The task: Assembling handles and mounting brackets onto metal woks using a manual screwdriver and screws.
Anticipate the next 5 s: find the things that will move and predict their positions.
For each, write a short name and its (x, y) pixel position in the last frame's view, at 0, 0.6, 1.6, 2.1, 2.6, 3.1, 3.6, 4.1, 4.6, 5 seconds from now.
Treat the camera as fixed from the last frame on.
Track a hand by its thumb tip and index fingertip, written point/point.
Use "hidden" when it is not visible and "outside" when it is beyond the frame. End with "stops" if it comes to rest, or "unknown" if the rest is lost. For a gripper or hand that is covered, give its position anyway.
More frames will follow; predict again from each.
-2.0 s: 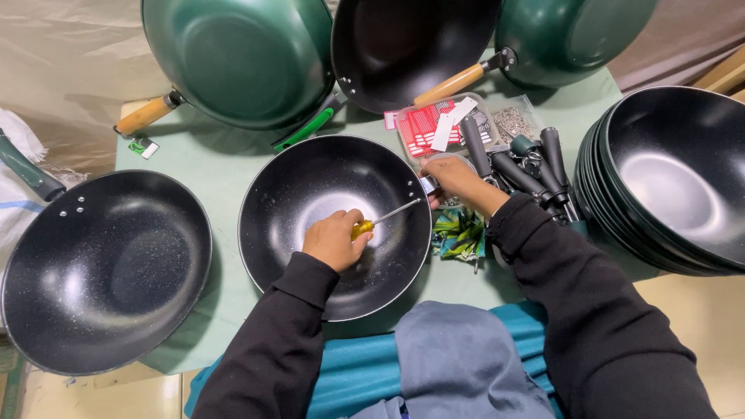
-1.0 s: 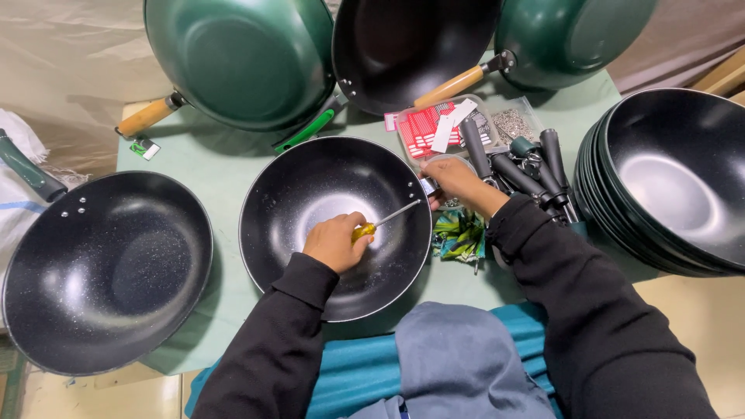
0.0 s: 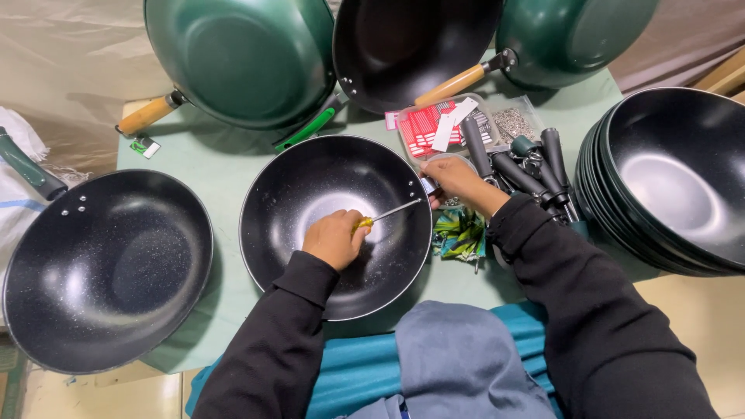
yellow-handled screwdriver: (371, 220) (371, 223) (411, 201) (493, 214) (516, 231) (513, 246) (526, 227) stops
left hand: (367, 231)/(359, 224) (365, 239)/(361, 220) (404, 211)/(401, 197) (491, 228)/(482, 194) (511, 252)/(505, 221) (514, 260)/(514, 238) (458, 226)/(462, 211) (433, 230)/(422, 213) (427, 240)/(421, 220) (425, 241)/(420, 220)
right hand: (420, 164)/(419, 178) (426, 158)/(423, 174) (454, 175)/(446, 185) (483, 194)/(482, 189) (500, 202)/(506, 193) (502, 208)/(513, 203) (497, 189)/(499, 182) (438, 181)/(440, 165) (438, 198)/(435, 183) (445, 205)/(438, 184)

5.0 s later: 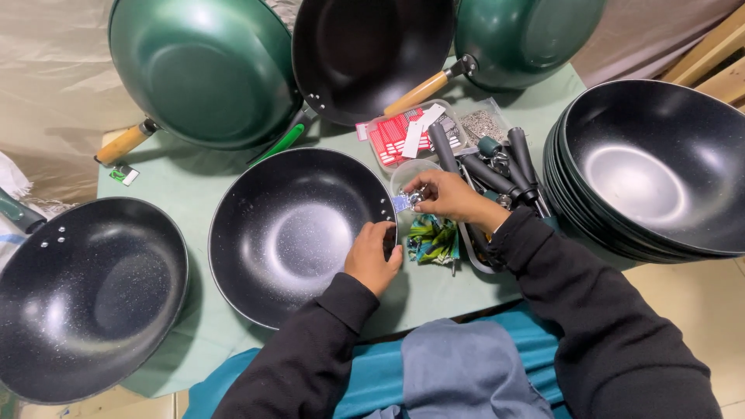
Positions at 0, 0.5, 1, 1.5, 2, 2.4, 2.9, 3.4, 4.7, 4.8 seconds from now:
black tubular wok handle: (443, 149) (443, 149) (443, 149) (443, 149) (443, 149) (443, 149) (443, 149) (457, 128) (429, 184) (432, 178)
left hand: (398, 247)/(392, 226) (399, 246)/(392, 226) (398, 246)/(391, 226) (399, 246)/(391, 226) (399, 245)/(390, 226) (396, 236)/(389, 218) (426, 190)/(427, 178) (433, 143)/(440, 144) (430, 199)/(414, 175) (422, 203)/(410, 182)
right hand: (415, 210)/(407, 190) (408, 212)/(401, 190) (419, 207)/(415, 192) (409, 211)/(407, 193) (452, 165)/(452, 157) (487, 156)/(484, 150) (449, 159)/(453, 145) (452, 139)/(464, 117) (422, 192)/(410, 169) (427, 188)/(418, 165)

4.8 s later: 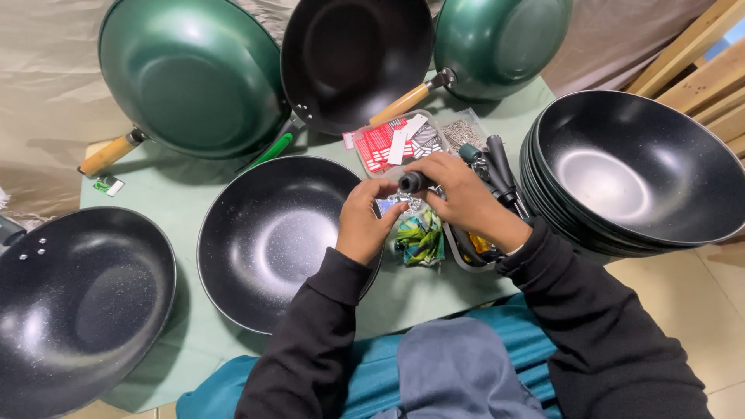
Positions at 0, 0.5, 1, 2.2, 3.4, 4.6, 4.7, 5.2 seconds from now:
black tubular wok handle: (417, 182) (434, 186) (422, 189) (419, 188) (434, 166) (443, 160) (445, 160) (437, 158)
left hand: (409, 207)/(396, 187) (408, 223)/(405, 192) (398, 214)/(392, 196) (400, 217)/(395, 200) stops
right hand: (413, 193)/(403, 171) (432, 198)/(427, 177) (403, 202)/(403, 192) (399, 199)/(403, 192) (407, 170)/(416, 152) (455, 141)/(447, 133) (455, 139)/(445, 132) (447, 140)/(461, 107)

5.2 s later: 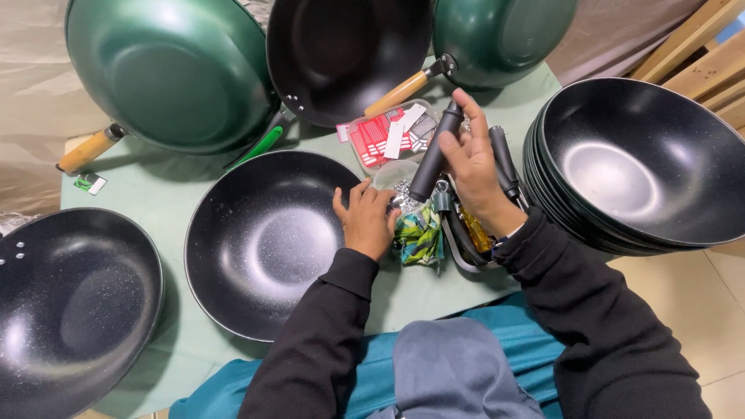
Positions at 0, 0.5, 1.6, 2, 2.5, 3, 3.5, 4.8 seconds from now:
black tubular wok handle: (435, 154) (436, 158) (427, 193) stops
left hand: (399, 213)/(391, 198) (399, 213)/(391, 198) (397, 213)/(391, 197) (395, 213)/(386, 195) (394, 217)/(379, 188) stops
right hand: (446, 134)/(462, 98) (409, 166)/(424, 139) (430, 202)/(421, 187) (420, 205)/(412, 192) (420, 205)/(389, 185) (427, 198)/(405, 193) (417, 205)/(392, 198) (419, 199)/(399, 198)

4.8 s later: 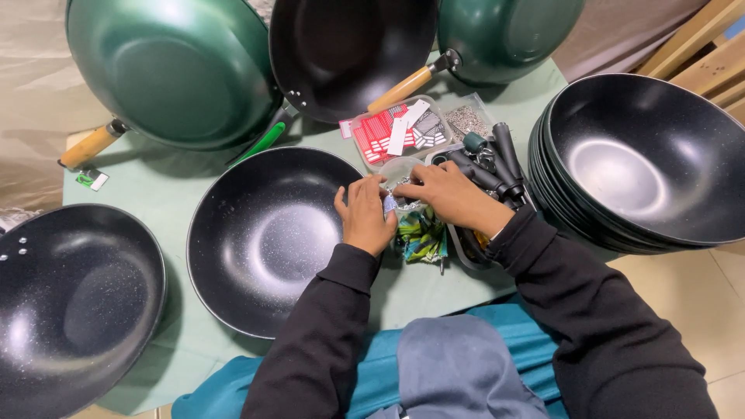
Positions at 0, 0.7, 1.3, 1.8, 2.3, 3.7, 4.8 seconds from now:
right hand: (424, 196)/(403, 195) (427, 200)/(419, 188) (423, 200)/(415, 190) (428, 199)/(419, 188) (425, 201)/(416, 189) (426, 194)/(396, 192) (422, 200)/(411, 191)

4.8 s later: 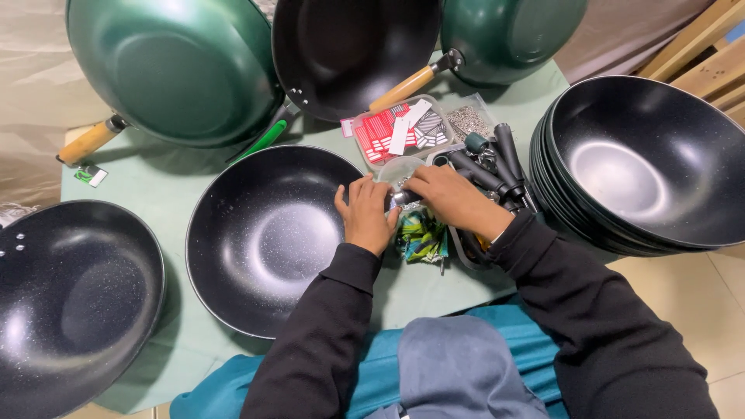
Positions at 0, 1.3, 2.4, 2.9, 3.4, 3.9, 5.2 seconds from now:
right hand: (423, 200)/(412, 190) (422, 198)/(396, 187) (424, 202)/(416, 186) (421, 197)/(399, 193) (422, 195)/(405, 195) (426, 195)/(408, 193) (422, 200)/(399, 191)

